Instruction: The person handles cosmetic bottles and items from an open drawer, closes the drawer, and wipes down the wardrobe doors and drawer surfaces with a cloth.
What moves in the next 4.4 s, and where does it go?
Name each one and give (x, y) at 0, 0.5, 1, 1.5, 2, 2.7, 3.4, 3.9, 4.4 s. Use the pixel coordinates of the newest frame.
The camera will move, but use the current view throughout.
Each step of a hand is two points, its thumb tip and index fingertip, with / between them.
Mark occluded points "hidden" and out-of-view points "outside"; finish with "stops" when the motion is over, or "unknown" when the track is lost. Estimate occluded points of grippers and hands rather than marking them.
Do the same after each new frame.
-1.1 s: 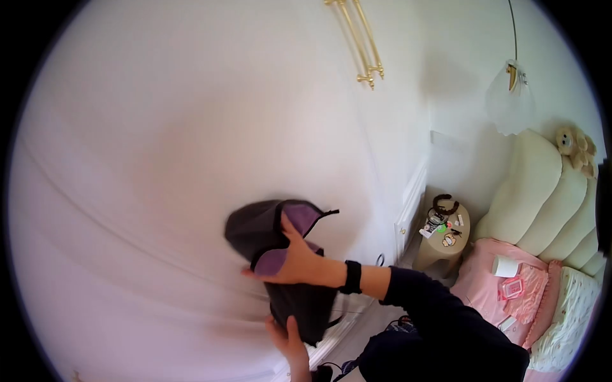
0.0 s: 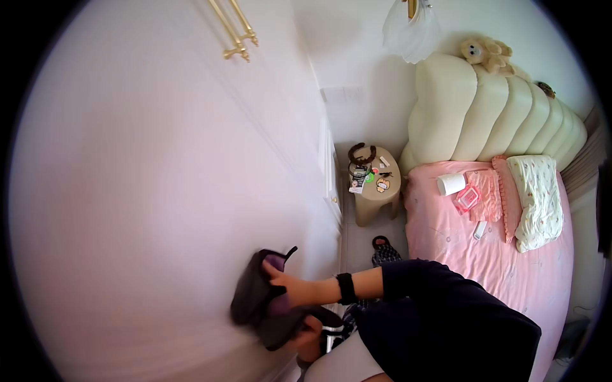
dark gray and purple cleaning cloth: (261, 296) (229, 167) (286, 195) (249, 158) (313, 210) (282, 188) (228, 124) (272, 163) (246, 318)
left hand: (305, 318)/(271, 333) (283, 175)/(238, 179) (325, 201)/(287, 200) (282, 156)/(254, 151) (350, 230)/(332, 223) (382, 301)/(380, 301) (355, 314)/(352, 313) (319, 306)/(314, 300) (284, 327)/(243, 354)
right hand: (273, 306)/(264, 302) (241, 179)/(234, 168) (286, 198)/(271, 184) (245, 171)/(244, 168) (323, 213)/(313, 213) (288, 220)/(275, 208) (215, 171)/(207, 134) (257, 172)/(250, 152) (279, 365)/(229, 347)

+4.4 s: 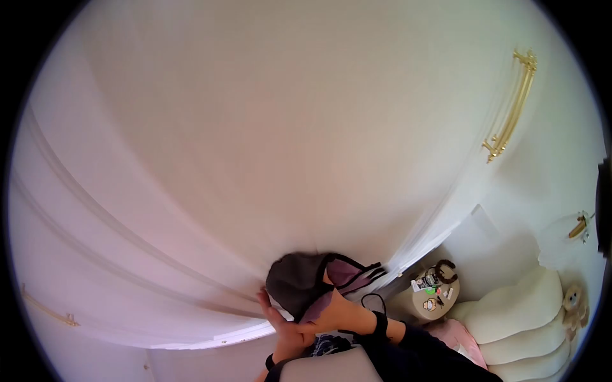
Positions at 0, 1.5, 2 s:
dark gray and purple cleaning cloth: (306, 280) (349, 275) (236, 307)
left hand: (311, 310)/(269, 292) (333, 295)/(329, 262) (205, 324)/(196, 312)
right hand: (285, 326)/(275, 281) (311, 335)/(319, 295) (231, 301)/(228, 286)

